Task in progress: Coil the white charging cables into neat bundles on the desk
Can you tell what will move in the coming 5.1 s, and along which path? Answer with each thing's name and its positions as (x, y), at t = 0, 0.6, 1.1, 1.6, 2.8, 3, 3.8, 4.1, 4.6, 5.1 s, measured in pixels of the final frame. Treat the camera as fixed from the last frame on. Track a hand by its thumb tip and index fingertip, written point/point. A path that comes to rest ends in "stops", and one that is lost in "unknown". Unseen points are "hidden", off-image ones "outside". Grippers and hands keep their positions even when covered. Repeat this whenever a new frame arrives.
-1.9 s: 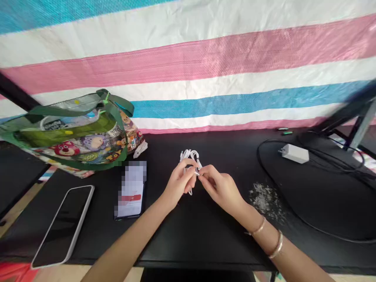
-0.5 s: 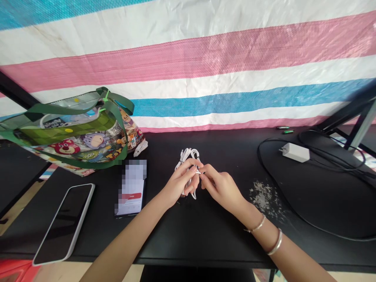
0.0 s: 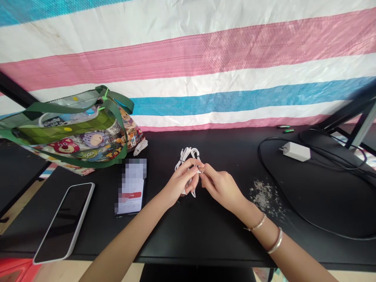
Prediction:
white charging cable: (194, 180) (195, 181) (195, 181) (194, 181) (194, 184) (194, 184) (194, 185) (194, 185) (194, 191) (195, 194)
left hand: (201, 167)/(203, 169) (202, 167)/(203, 170) (203, 167)/(204, 171) (202, 168)/(203, 171) (203, 168)/(205, 172) (203, 168)/(205, 172) (203, 169)/(205, 172) (202, 168)/(204, 173) (204, 170)/(205, 173) (204, 171)/(198, 177)
right hand: (201, 174)/(198, 178) (200, 175)/(196, 176) (201, 174)/(194, 173) (200, 175)/(191, 170) (199, 175)/(192, 177) (199, 175)/(192, 177) (200, 175)/(191, 175) (200, 175)/(193, 176) (199, 172)/(198, 177) (199, 173)/(198, 180)

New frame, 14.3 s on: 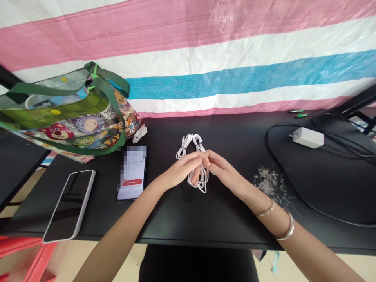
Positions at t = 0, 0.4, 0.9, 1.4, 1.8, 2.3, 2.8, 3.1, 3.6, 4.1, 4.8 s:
white charging cable: (200, 178) (201, 177) (200, 178) (200, 178) (200, 178) (200, 178) (201, 178) (201, 178) (202, 179) (205, 176) (208, 174)
left hand: (204, 159)/(206, 168) (206, 158)/(206, 168) (204, 158)/(204, 169) (205, 158)/(205, 169) (205, 159)/(205, 169) (204, 159)/(206, 169) (205, 159)/(204, 169) (206, 158)/(211, 164) (204, 155)/(210, 156) (203, 153)/(209, 154) (199, 156)/(199, 161)
right hand: (201, 159)/(206, 167) (200, 158)/(207, 167) (199, 161)/(205, 168) (199, 161)/(205, 168) (199, 161)/(206, 168) (199, 161)/(207, 168) (200, 162)/(207, 168) (200, 161)/(206, 167) (198, 159)/(201, 163) (201, 157)/(203, 161) (203, 156)/(205, 157)

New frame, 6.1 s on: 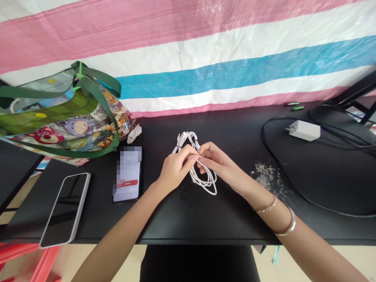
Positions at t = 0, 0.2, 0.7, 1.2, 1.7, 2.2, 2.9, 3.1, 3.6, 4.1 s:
right hand: (196, 157)/(200, 156) (195, 158)/(198, 156) (191, 170)/(193, 161) (188, 177)/(190, 166) (187, 176)/(191, 167) (189, 175)/(191, 167) stops

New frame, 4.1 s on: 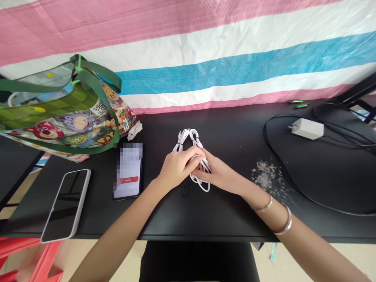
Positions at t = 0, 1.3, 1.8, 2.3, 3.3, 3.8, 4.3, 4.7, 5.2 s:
white charging cable: (201, 172) (201, 172) (200, 172) (200, 170) (202, 170) (202, 170) (204, 163) (218, 154) (215, 166)
left hand: (200, 155)/(202, 161) (200, 155)/(201, 161) (199, 155)/(201, 162) (200, 154)/(202, 160) (199, 151)/(200, 158) (199, 152)/(202, 158) (193, 148)/(200, 147) (207, 164)/(208, 144) (215, 174)/(218, 143)
right hand: (190, 171)/(192, 164) (190, 171)/(192, 164) (190, 170)/(193, 165) (189, 170)/(194, 164) (189, 174)/(191, 163) (185, 179)/(186, 167) (191, 167)/(197, 167) (206, 149)/(208, 153) (204, 163)/(201, 164)

